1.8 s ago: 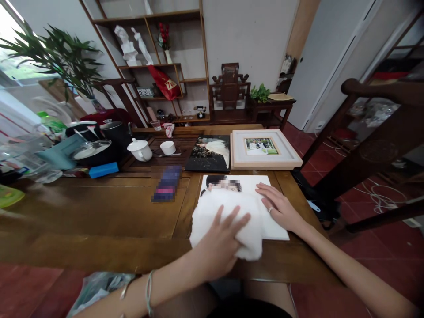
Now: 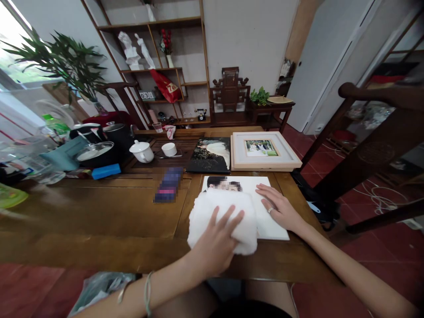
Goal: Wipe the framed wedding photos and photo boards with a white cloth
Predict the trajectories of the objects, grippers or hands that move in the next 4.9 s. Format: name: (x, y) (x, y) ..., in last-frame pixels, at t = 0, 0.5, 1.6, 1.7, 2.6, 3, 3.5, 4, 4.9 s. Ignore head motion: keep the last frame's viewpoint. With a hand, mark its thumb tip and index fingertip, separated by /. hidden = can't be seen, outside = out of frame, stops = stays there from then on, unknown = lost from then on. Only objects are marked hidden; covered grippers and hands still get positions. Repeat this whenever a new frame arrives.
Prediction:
white cloth: (222, 221) (226, 197) (170, 222) (171, 224) (171, 222) (171, 222) (170, 223) (171, 223) (174, 223)
white wedding photo board with yellow stand: (241, 206) (241, 206) (241, 206) (241, 206) (245, 204) (246, 205) (278, 192) (256, 210) (243, 209)
left hand: (233, 249)/(237, 243) (239, 217)/(244, 211) (176, 242)/(194, 219) (178, 241)/(195, 219) (180, 239)/(192, 230) (180, 240)/(192, 227) (180, 238)/(192, 227) (180, 239)/(192, 232) (208, 241)/(200, 221)
right hand: (263, 201)/(255, 192) (265, 199)/(256, 191) (258, 208)/(255, 194) (249, 228)/(244, 201) (233, 223)/(219, 214) (253, 227)/(234, 215) (295, 213)/(302, 199) (271, 220)/(276, 207) (256, 243)/(256, 243)

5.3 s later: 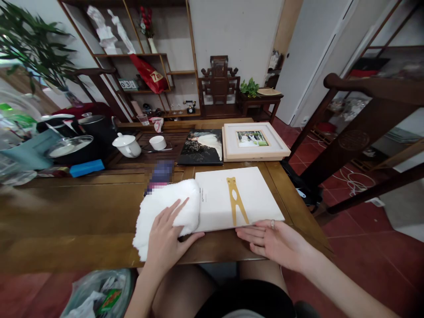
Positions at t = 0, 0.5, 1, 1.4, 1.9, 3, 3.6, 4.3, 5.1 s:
white cloth: (167, 216) (168, 215) (168, 215) (168, 214) (171, 186) (204, 224) (204, 190) (203, 176) (205, 177)
left hand: (200, 229)/(191, 221) (197, 230)/(183, 235) (197, 230)/(184, 235) (197, 229)/(186, 232) (168, 209)/(178, 199) (220, 250)/(219, 244) (212, 210)/(219, 207) (211, 191)/(216, 187) (215, 193)/(219, 189)
right hand: (256, 224)/(245, 230) (260, 227)/(241, 230) (265, 227)/(256, 233) (265, 225)/(265, 182) (257, 210)/(251, 189) unknown

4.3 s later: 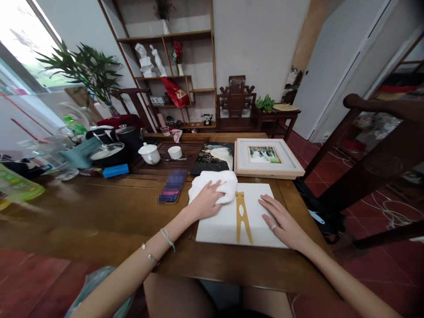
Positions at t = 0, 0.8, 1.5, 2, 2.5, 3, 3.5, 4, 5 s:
white cloth: (213, 188) (214, 190) (223, 213) (231, 206) (240, 206) (246, 190) (246, 258) (233, 196) (214, 190)
left hand: (218, 204)/(224, 201) (222, 207)/(227, 203) (232, 237)/(240, 230) (249, 229)/(248, 221) (256, 226)/(256, 217) (261, 197)/(262, 195) (275, 289)/(270, 272) (241, 215)/(248, 212) (225, 202)/(229, 200)

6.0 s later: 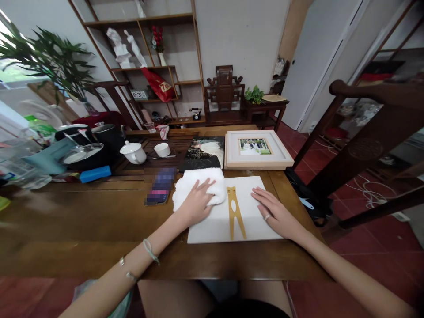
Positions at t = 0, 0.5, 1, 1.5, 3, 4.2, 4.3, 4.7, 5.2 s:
white cloth: (199, 189) (199, 229) (199, 200) (200, 208) (223, 245) (244, 242) (240, 229) (244, 240) (232, 188)
left hand: (210, 205)/(213, 202) (210, 256)/(215, 251) (208, 218)/(212, 216) (210, 227)/(216, 223) (243, 274)/(240, 264) (269, 270)/(265, 251) (263, 253)/(260, 236) (270, 263)/(265, 239) (255, 186)/(250, 185)

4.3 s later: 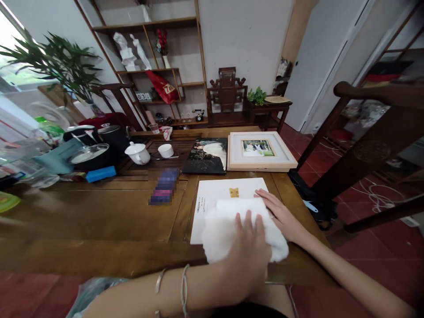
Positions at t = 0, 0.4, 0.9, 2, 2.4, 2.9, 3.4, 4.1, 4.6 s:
white cloth: (243, 231) (247, 242) (236, 190) (206, 232) (206, 188) (201, 245) (204, 193) (205, 189) (206, 241)
left hand: (267, 256)/(263, 239) (273, 267)/(268, 241) (259, 188)/(254, 187) (215, 260)/(222, 260) (221, 200)/(223, 196) (210, 277)/(218, 274) (217, 209)/(218, 208) (218, 207)/(219, 205) (220, 271)/(223, 265)

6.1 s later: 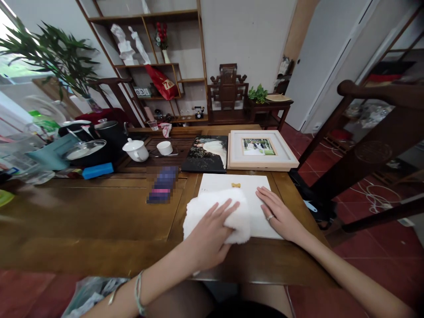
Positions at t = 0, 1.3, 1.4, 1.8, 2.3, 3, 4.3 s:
white cloth: (217, 217) (243, 186) (249, 185) (228, 183) (247, 243) (251, 267) (197, 196)
left hand: (227, 239)/(234, 233) (263, 186)/(259, 187) (272, 185)/(267, 185) (245, 195)/(243, 190) (272, 278)/(265, 261) (266, 299)/(267, 292) (201, 212)/(206, 213)

